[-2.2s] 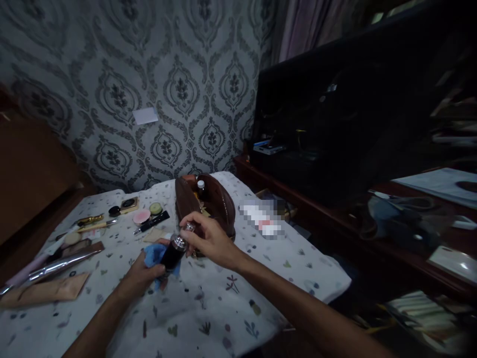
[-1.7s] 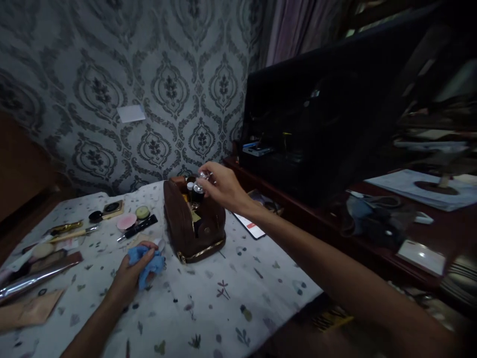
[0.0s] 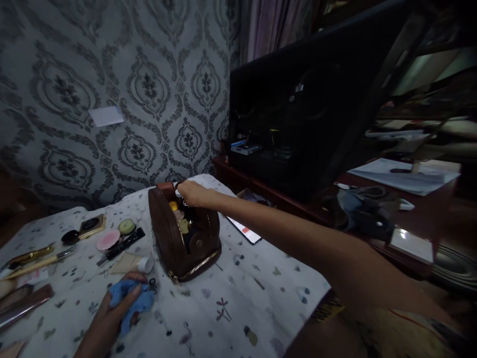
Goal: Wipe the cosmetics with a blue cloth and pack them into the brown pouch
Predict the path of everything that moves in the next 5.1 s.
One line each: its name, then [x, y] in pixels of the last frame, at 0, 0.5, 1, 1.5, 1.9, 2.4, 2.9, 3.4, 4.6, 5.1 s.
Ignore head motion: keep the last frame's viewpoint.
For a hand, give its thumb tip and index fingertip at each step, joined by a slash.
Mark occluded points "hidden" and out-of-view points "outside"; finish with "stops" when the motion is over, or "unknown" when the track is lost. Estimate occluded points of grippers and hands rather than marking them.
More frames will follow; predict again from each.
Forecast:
blue cloth: [132, 298] [132, 299] [132, 299] [130, 302] [130, 300] [130, 302] [143, 212] [181, 191] stops
left hand: [143, 282]/[143, 280] [144, 281]/[144, 282] [143, 284]/[144, 282] [139, 285]/[142, 282] [140, 285]/[142, 282] [142, 285]/[143, 282] [159, 210]/[159, 208] [179, 196]/[185, 193] [183, 197]/[186, 191] [184, 194]/[184, 192]
right hand: [185, 199]/[180, 197] [182, 198]/[179, 197] [181, 199]/[179, 196] [181, 206]/[180, 202] [184, 195]/[181, 195] [184, 198]/[182, 199] [186, 198]/[183, 199] [190, 201]/[187, 203] [184, 216]/[186, 217] [197, 194]/[199, 198]

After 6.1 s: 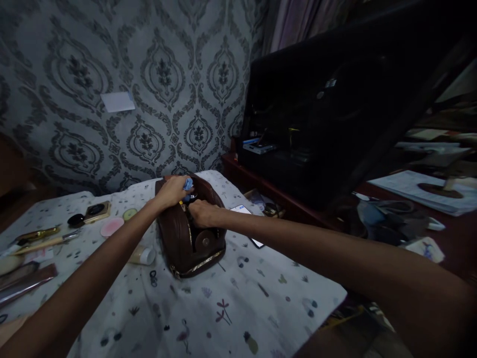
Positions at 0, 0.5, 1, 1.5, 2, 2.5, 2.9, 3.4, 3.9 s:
blue cloth: [189, 185] [185, 183] [163, 174] [82, 247] [122, 272] [98, 264] [94, 269] [98, 273] [90, 274]
cream tube with white cap: [142, 256] [142, 256] [142, 256] [142, 256] [132, 261] [121, 268] [123, 269] [130, 267] [127, 290]
left hand: [192, 189]/[191, 188] [185, 190]/[190, 187] [175, 172]/[171, 166] [84, 227]/[89, 230] [131, 268]/[134, 249] [106, 258]/[113, 248] [113, 256]/[118, 256] [122, 259]/[122, 263] [107, 261]/[116, 256]

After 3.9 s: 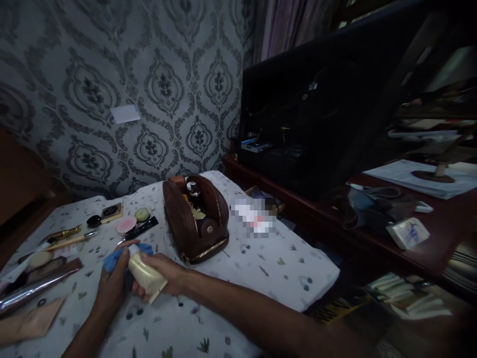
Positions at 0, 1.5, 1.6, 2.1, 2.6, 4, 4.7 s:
blue cloth: [117, 258] [108, 263] [108, 264] [102, 264] [100, 265] [132, 260] [109, 260]
cream tube with white cap: [146, 274] [146, 255] [146, 255] [145, 267] [141, 269] [144, 243] [133, 264]
left hand: [131, 246]/[135, 245] [123, 257]/[126, 248] [123, 256]/[125, 250] [116, 257]/[123, 248] [115, 260]/[122, 249] [138, 258]/[134, 234] [123, 253]/[135, 251]
right hand: [138, 250]/[132, 272] [139, 269]/[143, 253] [139, 267]/[142, 254] [136, 254]/[138, 258] [125, 272]/[129, 269] [137, 252]/[140, 250] [132, 258]/[140, 240]

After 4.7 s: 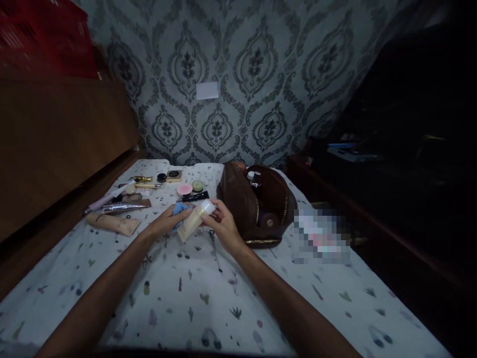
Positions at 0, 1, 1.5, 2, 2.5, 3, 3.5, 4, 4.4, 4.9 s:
blue cloth: [180, 209] [184, 213] [238, 170] [253, 168] [250, 164] [250, 164] [251, 163] [253, 170] stops
cream tube with white cap: [195, 221] [208, 207] [290, 155] [286, 151] [264, 162] [259, 169] hidden hidden hidden [259, 179]
left hand: [193, 208]/[197, 211] [199, 216]/[194, 216] [239, 169]/[249, 169] [255, 174]/[250, 167] [252, 167]/[251, 167] [248, 168]/[249, 166] [251, 169]/[249, 170] [259, 175]/[260, 172] [254, 173]/[260, 172] [257, 176]/[259, 172]
right hand: [202, 215]/[206, 204] [214, 203]/[218, 197] [301, 149]/[309, 144] [293, 147]/[296, 142] [263, 159]/[263, 153] [259, 170]/[258, 161] [258, 170]/[255, 172] [262, 173]/[261, 176] [266, 182]/[261, 182] [265, 179]/[259, 178]

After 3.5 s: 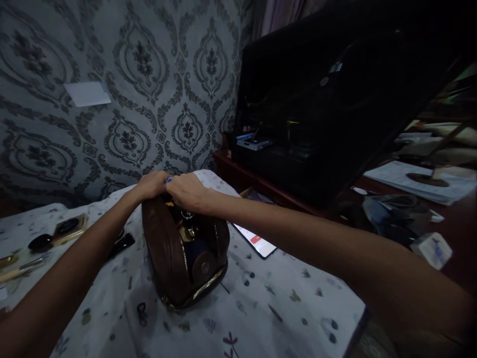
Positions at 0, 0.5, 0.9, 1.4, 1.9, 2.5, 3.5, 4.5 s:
blue cloth: [168, 180] [170, 190] [172, 191] [172, 191] [166, 187] [170, 195] [187, 233] [186, 224]
left hand: [170, 187]/[170, 188] [178, 196]/[180, 190] [172, 195]/[180, 190] [176, 198]/[178, 189] [171, 193]/[172, 191] [173, 200]/[172, 200] [179, 231]/[195, 226] [178, 228]/[189, 231]
right hand: [174, 191]/[172, 193] [177, 195]/[179, 197] [186, 205]/[181, 205] [185, 200]/[178, 199] [188, 198]/[179, 191] [187, 195]/[182, 196] [187, 200]/[183, 199] [186, 200]/[183, 201]

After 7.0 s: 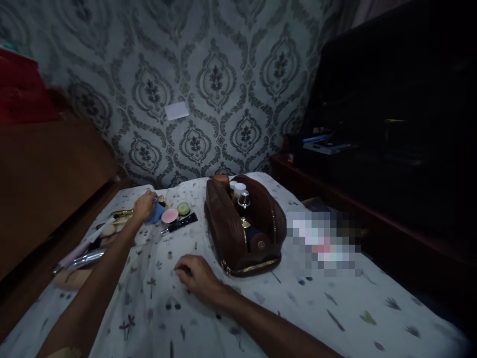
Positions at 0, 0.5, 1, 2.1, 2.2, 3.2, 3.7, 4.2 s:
blue cloth: [155, 213] [154, 223] [153, 234] hidden hidden [143, 264] [145, 264] hidden
square gold compact: [161, 200] [158, 208] [154, 214] hidden hidden [154, 282] [153, 284] [154, 287]
left hand: [157, 198]/[158, 198] [160, 202]/[159, 207] [155, 211]/[153, 216] unknown
right hand: [179, 274]/[173, 275] [179, 273]/[173, 277] [178, 274]/[172, 277] [175, 276]/[171, 263] [174, 277]/[170, 261] [185, 281]/[181, 272] [222, 317]/[217, 314] [211, 302]/[207, 301]

